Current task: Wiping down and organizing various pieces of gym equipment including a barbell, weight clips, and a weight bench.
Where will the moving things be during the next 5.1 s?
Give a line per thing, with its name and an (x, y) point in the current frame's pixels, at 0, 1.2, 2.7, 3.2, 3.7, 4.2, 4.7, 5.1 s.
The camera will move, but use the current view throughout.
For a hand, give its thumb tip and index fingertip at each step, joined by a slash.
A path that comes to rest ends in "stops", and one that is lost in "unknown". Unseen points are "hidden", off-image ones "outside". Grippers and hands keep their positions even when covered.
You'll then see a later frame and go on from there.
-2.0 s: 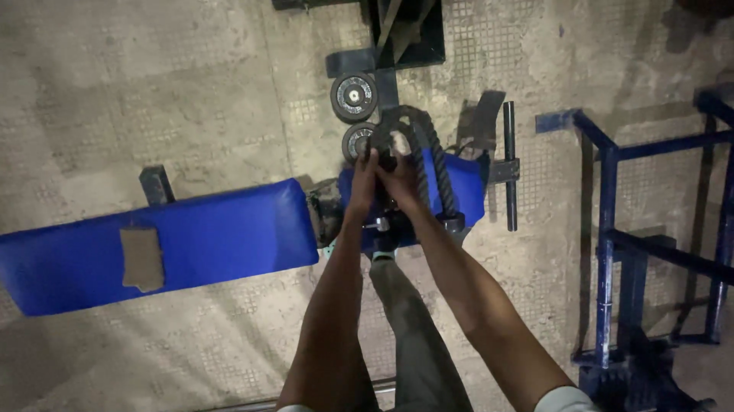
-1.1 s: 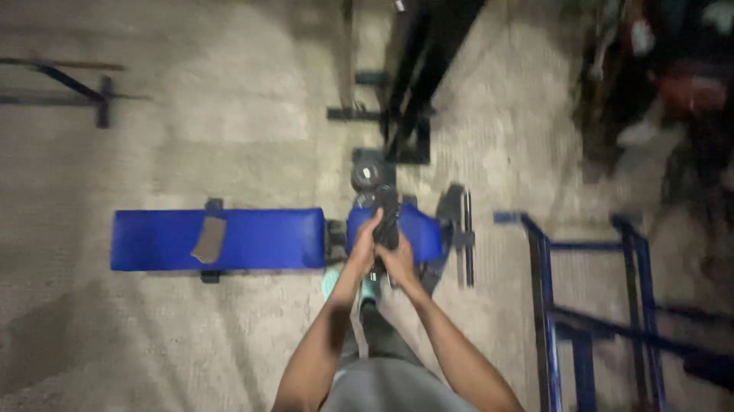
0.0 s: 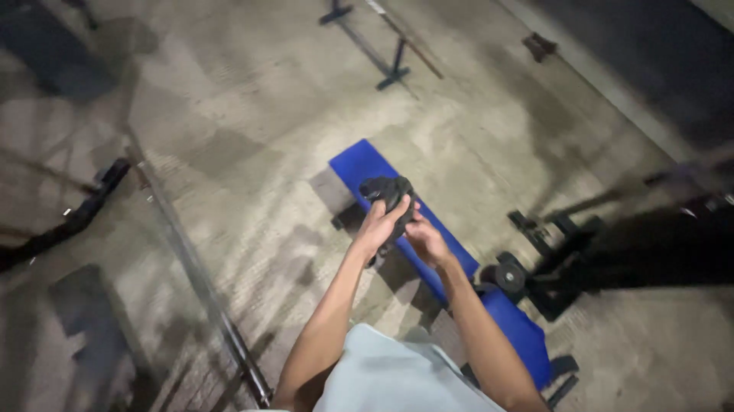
black triceps rope attachment: (390, 201) (141, 84) outside outside outside outside outside outside
left hand: (408, 196)/(416, 204) (125, 56)/(155, 74) outside outside outside outside outside outside
right hand: (410, 230)/(398, 210) (157, 88)/(154, 87) outside outside outside outside outside outside

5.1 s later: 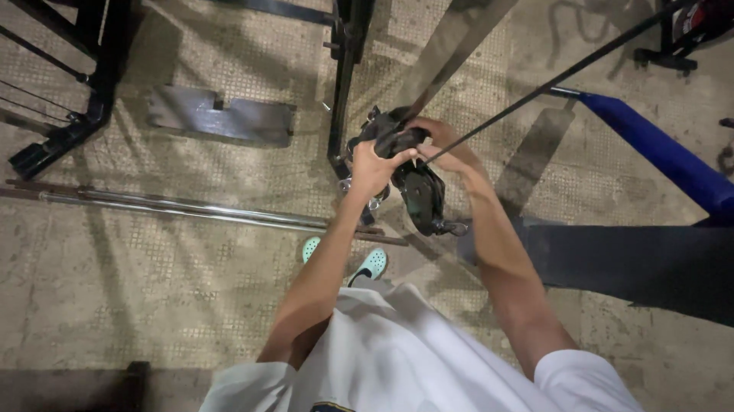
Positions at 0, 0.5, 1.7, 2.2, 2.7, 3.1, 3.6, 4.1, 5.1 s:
black triceps rope attachment: (388, 142) (367, 160) (399, 112) (414, 137) (406, 152) (407, 159) (368, 177) stops
left hand: (416, 153)/(404, 135) (365, 164)/(356, 176) (444, 140)/(425, 128) (413, 133)/(405, 153) (415, 148)/(407, 151) (411, 144)/(409, 140) (305, 167)/(309, 163) (151, 163)/(155, 160) outside
right hand: (415, 148)/(408, 129) (407, 154)/(409, 138) (417, 151)/(429, 139) (442, 171)/(437, 164) (432, 173)/(428, 157) (424, 176)/(415, 165) (466, 171)/(472, 172) (231, 190)/(238, 175) outside

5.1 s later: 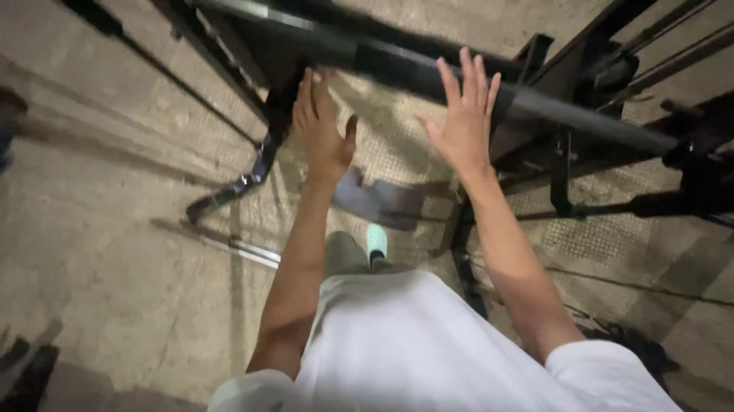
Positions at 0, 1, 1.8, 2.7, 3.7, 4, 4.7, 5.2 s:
left hand: (354, 116)/(325, 75) (356, 14)/outside (346, 5)/outside (335, 27)/outside (218, 230)/(191, 221) (163, 363)/(140, 355) outside outside
right hand: (420, 113)/(441, 63) (431, 34)/(446, 50) (427, 38)/(449, 35) (418, 51)/(449, 32) (267, 204)/(258, 183) (232, 283)/(218, 268) outside outside

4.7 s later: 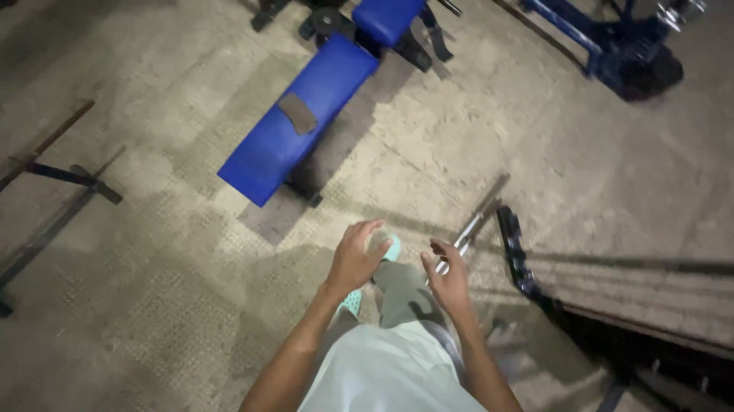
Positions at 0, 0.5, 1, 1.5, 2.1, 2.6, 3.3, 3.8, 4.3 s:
brown cleaning cloth: (298, 113) (298, 113) (298, 113) (298, 111) (250, 148) (263, 201) (243, 168) (261, 180) (269, 133)
left hand: (391, 242)/(380, 221) (363, 134)/(349, 122) (304, 89)/(289, 82) (265, 147)/(253, 154) (244, 169)/(236, 175) (238, 195)/(236, 199) (237, 175)/(231, 184) (234, 171)/(228, 180) (253, 135)/(240, 138)
right hand: (424, 254)/(433, 239) (385, 122)/(387, 107) (310, 90)/(307, 66) (294, 107)/(290, 91) (238, 150)/(230, 137) (267, 189)/(251, 191) (240, 171)/(226, 161) (263, 173)/(249, 168) (254, 132)/(254, 130)

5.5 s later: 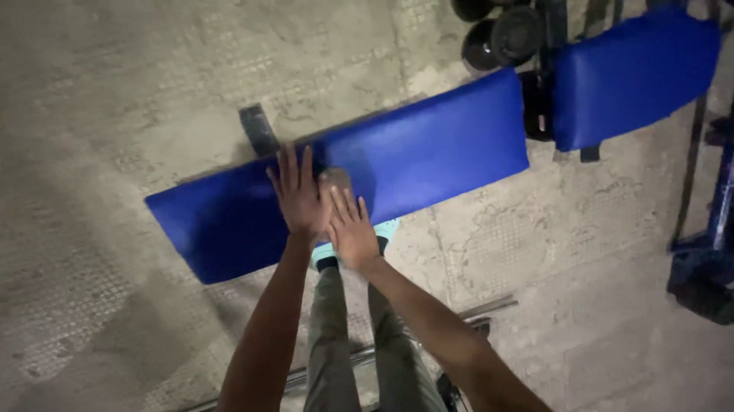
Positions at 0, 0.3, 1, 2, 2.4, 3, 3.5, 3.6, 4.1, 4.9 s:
brown cleaning cloth: (335, 192) (452, 162) (449, 173) (463, 116) (638, 87) (655, 76) (662, 76) (663, 78) outside (608, 96)
left hand: (323, 174)/(304, 146) (374, 149)/(362, 118) (427, 131)/(427, 99) (449, 127)/(428, 96) (572, 105)/(571, 66) (594, 102)/(613, 68) (604, 100)/(623, 66) (600, 100)/(617, 67) (635, 46)/(631, 29) (672, 23)/(659, 8)
right hand: (326, 220)/(326, 187) (442, 173)/(461, 150) (434, 180)/(462, 166) (448, 151)/(456, 120) (623, 109)/(645, 89) (624, 90)/(655, 71) (630, 87)/(661, 67) (632, 86)/(662, 66) (705, 24)/(730, 12) (594, 116)/(609, 96)

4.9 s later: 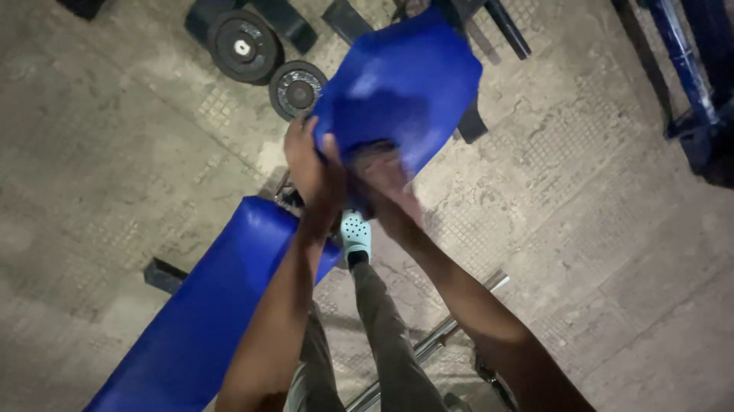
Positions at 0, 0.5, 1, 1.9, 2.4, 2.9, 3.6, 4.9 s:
brown cleaning cloth: (374, 164) (473, 66) (405, 179) (352, 390) outside (438, 388) (403, 154) (436, 79)
left hand: (324, 134)/(311, 118) (400, 130)/(390, 95) (390, 131)/(379, 98) outside outside outside/(380, 391) (402, 191)/(393, 188) (496, 85)/(481, 61)
right hand: (372, 190)/(374, 164) (477, 57)/(492, 43) (380, 180)/(394, 175) (376, 360)/(369, 352) outside (476, 368)/(478, 351) (422, 129)/(430, 133) (425, 57)/(422, 76)

